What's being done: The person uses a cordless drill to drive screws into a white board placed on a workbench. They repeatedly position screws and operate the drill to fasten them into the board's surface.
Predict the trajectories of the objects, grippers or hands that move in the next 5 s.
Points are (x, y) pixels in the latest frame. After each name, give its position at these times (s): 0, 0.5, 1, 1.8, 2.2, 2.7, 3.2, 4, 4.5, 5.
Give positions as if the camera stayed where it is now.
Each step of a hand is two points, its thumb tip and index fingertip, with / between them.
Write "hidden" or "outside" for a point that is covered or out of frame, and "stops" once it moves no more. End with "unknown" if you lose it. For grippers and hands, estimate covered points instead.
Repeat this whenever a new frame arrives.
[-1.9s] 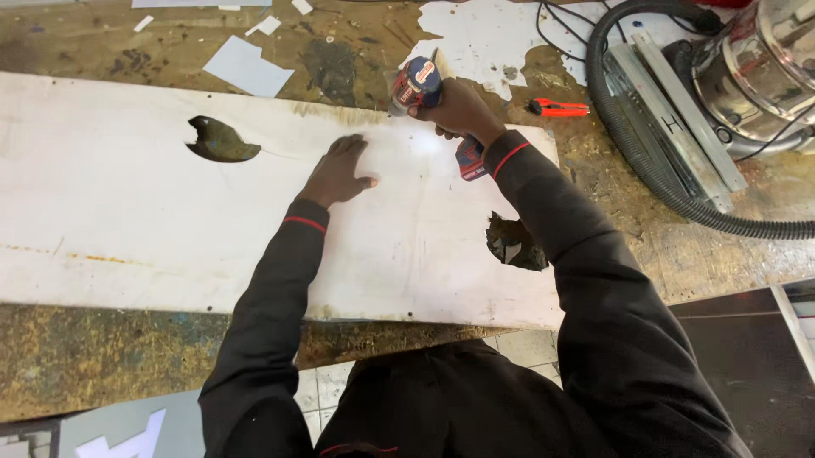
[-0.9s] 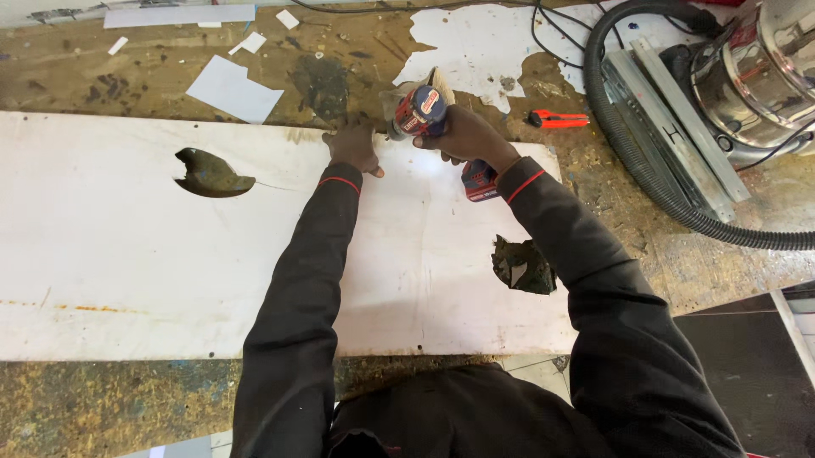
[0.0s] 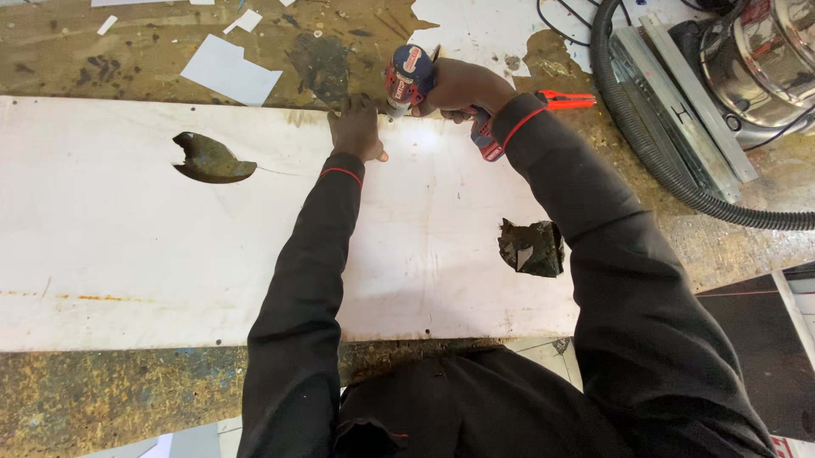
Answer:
red and blue cordless drill: (420, 87) (423, 89) (449, 96) (685, 236) (668, 246) (539, 180) (273, 257) outside (128, 303) (258, 305)
small dark screw: hidden hidden (397, 113) (578, 178) (591, 176) hidden hidden hidden hidden hidden
left hand: (393, 168)/(369, 100) (397, 162)/(399, 106) (404, 109)/(404, 98) (584, 182)/(579, 173) (616, 158)/(601, 141) (363, 190)/(355, 184) (92, 327)/(81, 327) outside (141, 335)/(103, 306) (232, 343)/(216, 312)
right hand: (412, 118)/(415, 112) (417, 123)/(428, 116) (425, 123)/(444, 127) (651, 235)/(664, 233) (634, 248)/(643, 250) (515, 202)/(528, 207) (278, 292)/(284, 268) outside (123, 347)/(173, 314) (254, 342)/(299, 319)

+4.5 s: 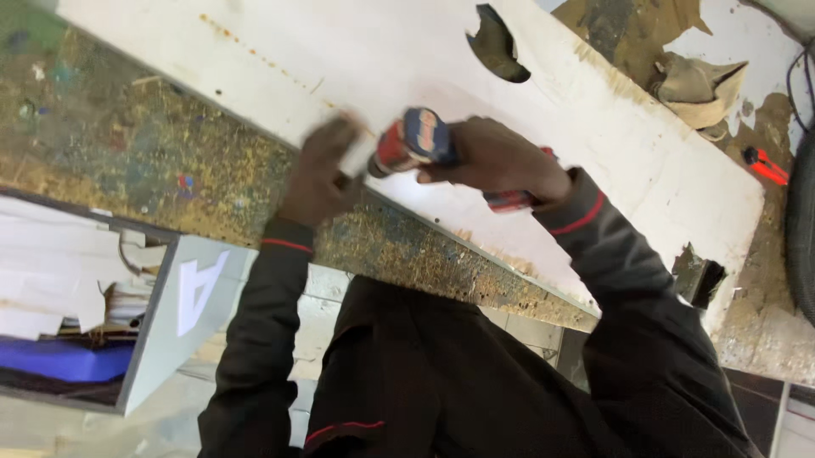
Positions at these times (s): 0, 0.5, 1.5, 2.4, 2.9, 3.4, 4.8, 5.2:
red and blue cordless drill: (420, 146) (503, 207) (480, 189) (482, 184) (499, 195) (503, 163) outside outside
small dark screw: (440, 219) (440, 219) hidden hidden (437, 220) (375, 159) hidden hidden
left hand: (371, 175)/(362, 133) (432, 224)/(431, 189) (506, 257)/(451, 230) (454, 212)/(425, 191) (441, 216)/(440, 216) (375, 160)/(374, 167) (516, 16)/(498, 24) (512, 11)/(506, 1)
right hand: (407, 184)/(440, 176) (494, 237)/(522, 236) (482, 224)/(502, 204) (487, 223)/(495, 198) (508, 229)/(515, 224) (497, 223)/(530, 217) outside/(553, 25) outside/(549, 20)

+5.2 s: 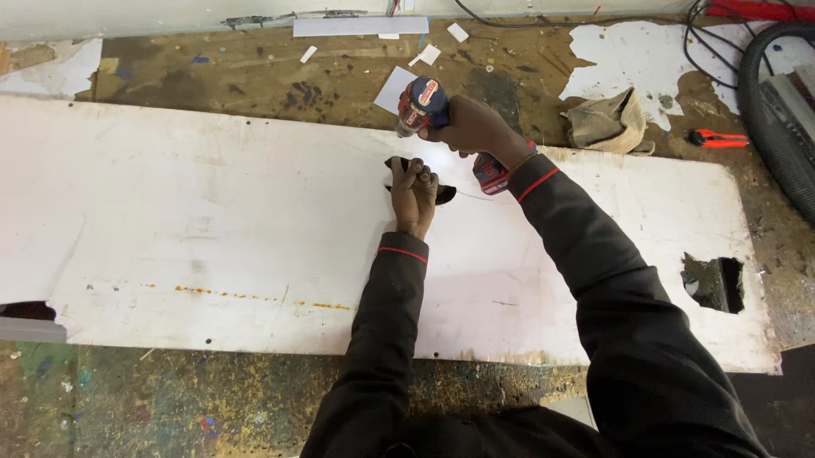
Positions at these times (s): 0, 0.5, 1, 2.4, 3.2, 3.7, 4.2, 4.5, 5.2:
red and blue cordless drill: (429, 114) (423, 108) (424, 109) (426, 105) (559, 213) (639, 266) (774, 314) (742, 305) (559, 303)
left hand: (412, 153)/(403, 149) (423, 162)/(401, 171) (426, 164)/(403, 172) (387, 157)/(394, 135) (395, 112)/(398, 111) (474, 197)/(477, 199) (724, 210)/(719, 206) (799, 176)/(759, 159) (324, 332)/(323, 316)
right hand: (413, 140)/(442, 151) (410, 136)/(426, 129) (410, 140)/(426, 135) (416, 136)/(425, 127) (532, 230)/(548, 242) (601, 268)/(602, 283) (743, 302)/(727, 317) (727, 297)/(727, 310) (544, 327)/(556, 315)

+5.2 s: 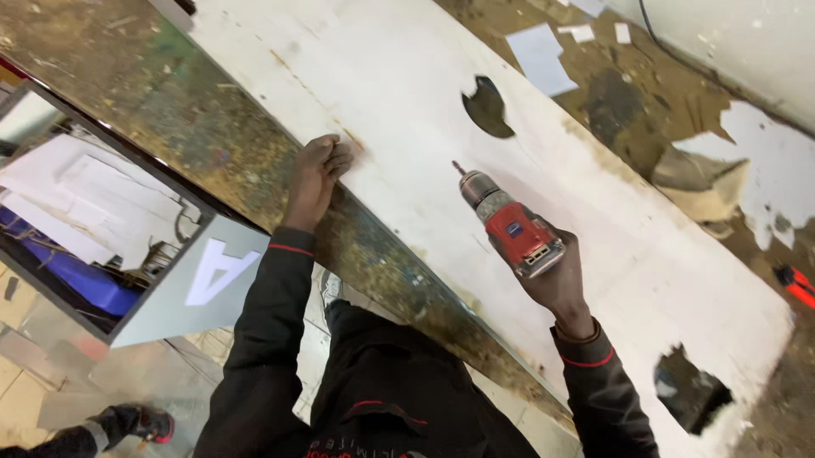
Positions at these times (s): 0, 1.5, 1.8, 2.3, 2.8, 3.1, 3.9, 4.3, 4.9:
red and blue cordless drill: (514, 234) (288, 63) (298, 65) (288, 59) (290, 68) (282, 58) (298, 64) (291, 55) (295, 61)
left hand: (333, 140)/(342, 137) (273, 108)/(266, 59) (271, 105)/(260, 69) (273, 105)/(267, 86) (279, 99)/(286, 111) (290, 109)/(280, 115) (288, 106)/(290, 111) stops
right hand: (487, 244)/(504, 244) (283, 99)/(304, 99) (291, 99)/(303, 99) (281, 94)/(305, 99) (279, 99)/(307, 103) (269, 88)/(300, 97) (286, 94)/(313, 103) (280, 88)/(307, 96) (282, 97)/(310, 106)

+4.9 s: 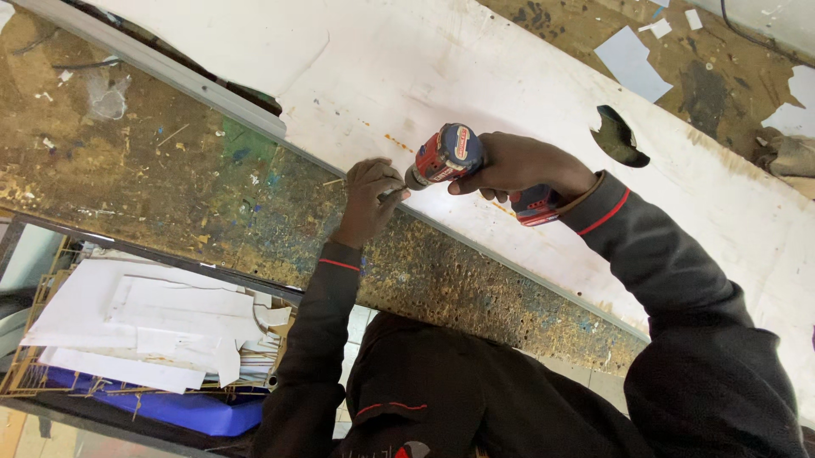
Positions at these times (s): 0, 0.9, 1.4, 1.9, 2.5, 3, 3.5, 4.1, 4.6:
red and blue cordless drill: (452, 158) outside outside outside outside outside outside outside outside
small dark screw: (404, 188) (465, 21) hidden hidden hidden hidden hidden hidden hidden
left hand: (412, 190)/(407, 193) (456, 30)/(476, 25) (464, 32)/(479, 23) (480, 6)/(485, 10) (492, 18)/(499, 15) (485, 3)/outside outside/(498, 0) outside (484, 4)/(501, 6)
right hand: (452, 202)/(478, 202) (533, 22)/(535, 29) (523, 18)/(527, 25) (517, 12)/(527, 21) (517, 18)/(529, 22) (515, 28)/(524, 40) (513, 25)/(528, 37) (518, 23)/(532, 32) (508, 22)/(524, 21)

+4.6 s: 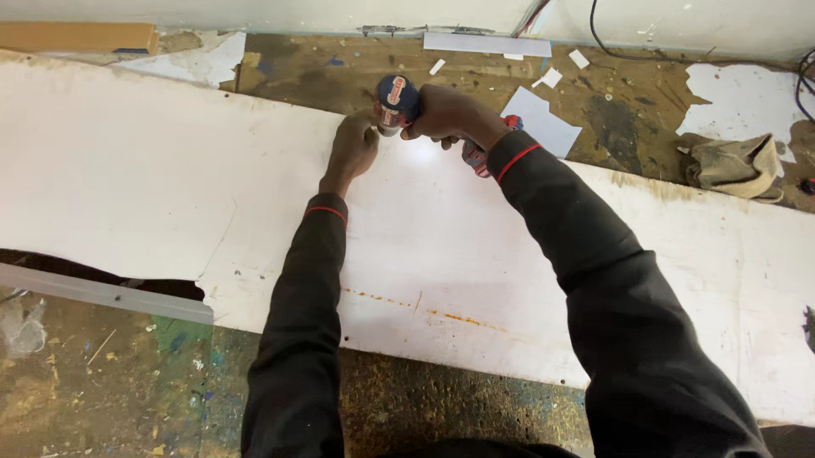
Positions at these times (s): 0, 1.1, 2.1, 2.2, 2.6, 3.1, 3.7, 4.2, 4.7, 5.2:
red and blue cordless drill: (405, 108) (513, 185) (552, 237) (550, 238) (543, 242) (546, 247) (514, 261) (525, 223) (555, 238) outside
left hand: (375, 129)/(393, 123) (361, 155)/(373, 137) (399, 194)/(406, 181) (382, 150)/(397, 141) (394, 123)/(401, 126) (419, 108)/(422, 105) (483, 94)/(485, 85) (502, 87)/(498, 85) (459, 214)/(455, 210) (793, 229)/(791, 228)
right hand: (402, 142)/(418, 135) (495, 203)/(495, 210) (507, 260)/(520, 262) (505, 260)/(518, 266) (506, 255)/(525, 270) (499, 259)/(513, 266) (502, 263)/(508, 264) (501, 239)/(507, 247) (526, 256)/(541, 257) outside

